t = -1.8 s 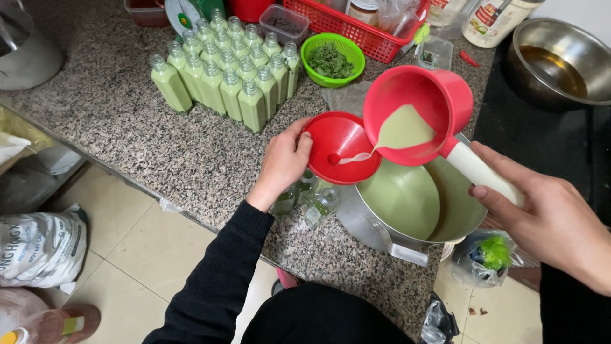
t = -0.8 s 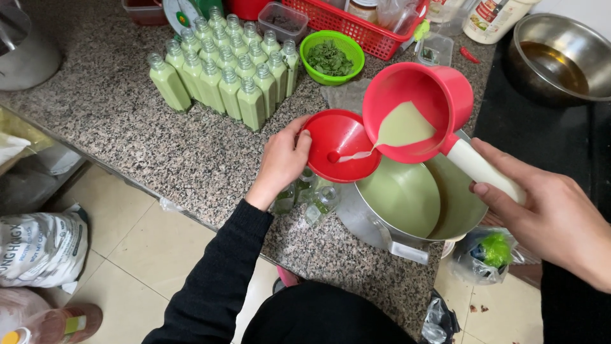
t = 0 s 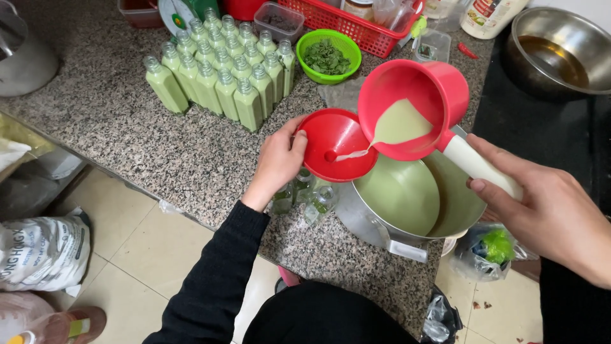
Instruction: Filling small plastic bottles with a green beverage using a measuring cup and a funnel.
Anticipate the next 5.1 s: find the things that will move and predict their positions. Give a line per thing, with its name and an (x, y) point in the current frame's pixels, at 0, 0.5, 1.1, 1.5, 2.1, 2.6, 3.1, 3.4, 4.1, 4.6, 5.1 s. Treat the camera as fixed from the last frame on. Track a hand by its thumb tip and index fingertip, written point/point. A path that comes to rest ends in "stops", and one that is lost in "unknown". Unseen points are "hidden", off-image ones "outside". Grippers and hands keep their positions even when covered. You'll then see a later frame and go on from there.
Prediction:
red measuring cup with white handle: (412, 109) (412, 109) (412, 108) (411, 109) (413, 110) (413, 110) (410, 108) (409, 105) (403, 99) (398, 94) (392, 90)
right hand: (477, 186)/(468, 137) (476, 185)/(466, 136) (476, 184)/(466, 135) (477, 185)/(466, 137) (482, 187)/(473, 137) (482, 188)/(474, 137) (478, 183)/(468, 134) (475, 179)/(462, 131) (465, 169)/(453, 123) (458, 164)/(446, 117) (451, 161)/(440, 114)

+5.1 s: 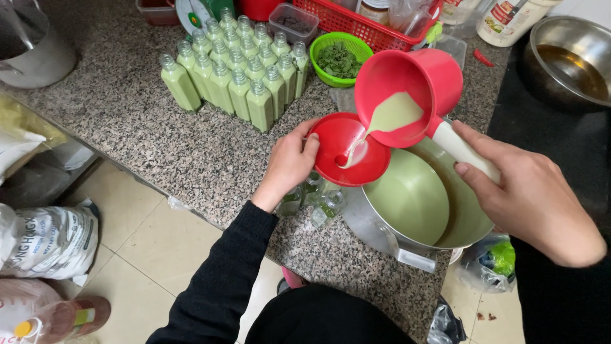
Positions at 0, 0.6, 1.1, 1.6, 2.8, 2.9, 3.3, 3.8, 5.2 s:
red measuring cup with white handle: (408, 97) (418, 108) (421, 115) stops
right hand: (466, 172)/(456, 123) (480, 185)/(467, 135) (486, 195)/(478, 144) (489, 195)/(482, 144) (493, 201)/(485, 150) stops

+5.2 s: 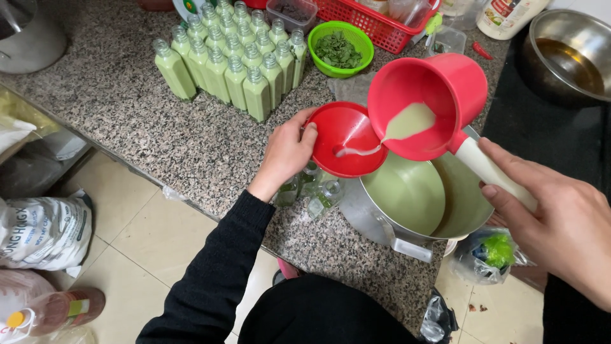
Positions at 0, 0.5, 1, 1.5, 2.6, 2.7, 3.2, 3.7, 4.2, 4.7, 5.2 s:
red measuring cup with white handle: (426, 106) (425, 106) (424, 105) (424, 105) (423, 104) (423, 103) (422, 103) (420, 102) (405, 99) (416, 106) (432, 168)
left hand: (313, 125)/(319, 107) (313, 125)/(319, 107) (314, 126)/(319, 107) (313, 126)/(319, 107) (313, 125)/(318, 107) (313, 126)/(318, 108) (313, 125)/(318, 107) (314, 126)/(318, 107) (314, 125)/(318, 107) (313, 126)/(318, 107) (297, 120)/(275, 100)
right hand: (492, 191)/(484, 139) (492, 190)/(484, 138) (491, 190)/(483, 138) (492, 191)/(483, 138) (491, 192)/(481, 140) (491, 191)/(481, 140) (492, 193)/(478, 141) (490, 194)/(476, 143) (488, 200)/(459, 150) (486, 203)/(475, 152) (473, 209)/(465, 181)

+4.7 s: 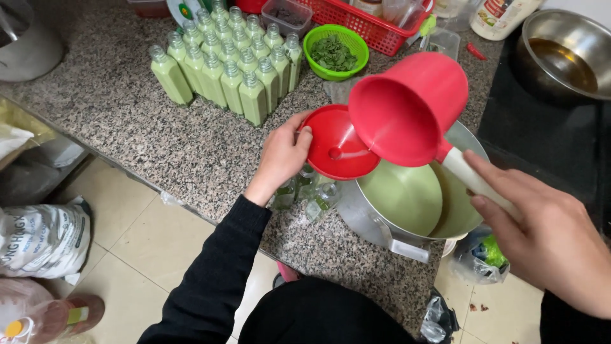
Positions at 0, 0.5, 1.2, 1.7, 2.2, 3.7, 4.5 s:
red measuring cup with white handle: (409, 108) (427, 168) (401, 176) (404, 176) (437, 146) (425, 108) (423, 107)
left hand: (308, 129)/(313, 110) (292, 123)/(270, 104) (270, 156)/(257, 140) (270, 172)/(256, 150) (296, 137)/(278, 115) (307, 130)/(306, 107) (307, 132)/(306, 109)
right hand: (480, 203)/(468, 152) (469, 209)/(460, 181) (421, 213)/(408, 190) (459, 208)/(445, 182) (509, 201)/(496, 169) (500, 167)/(486, 130) (499, 170)/(481, 128)

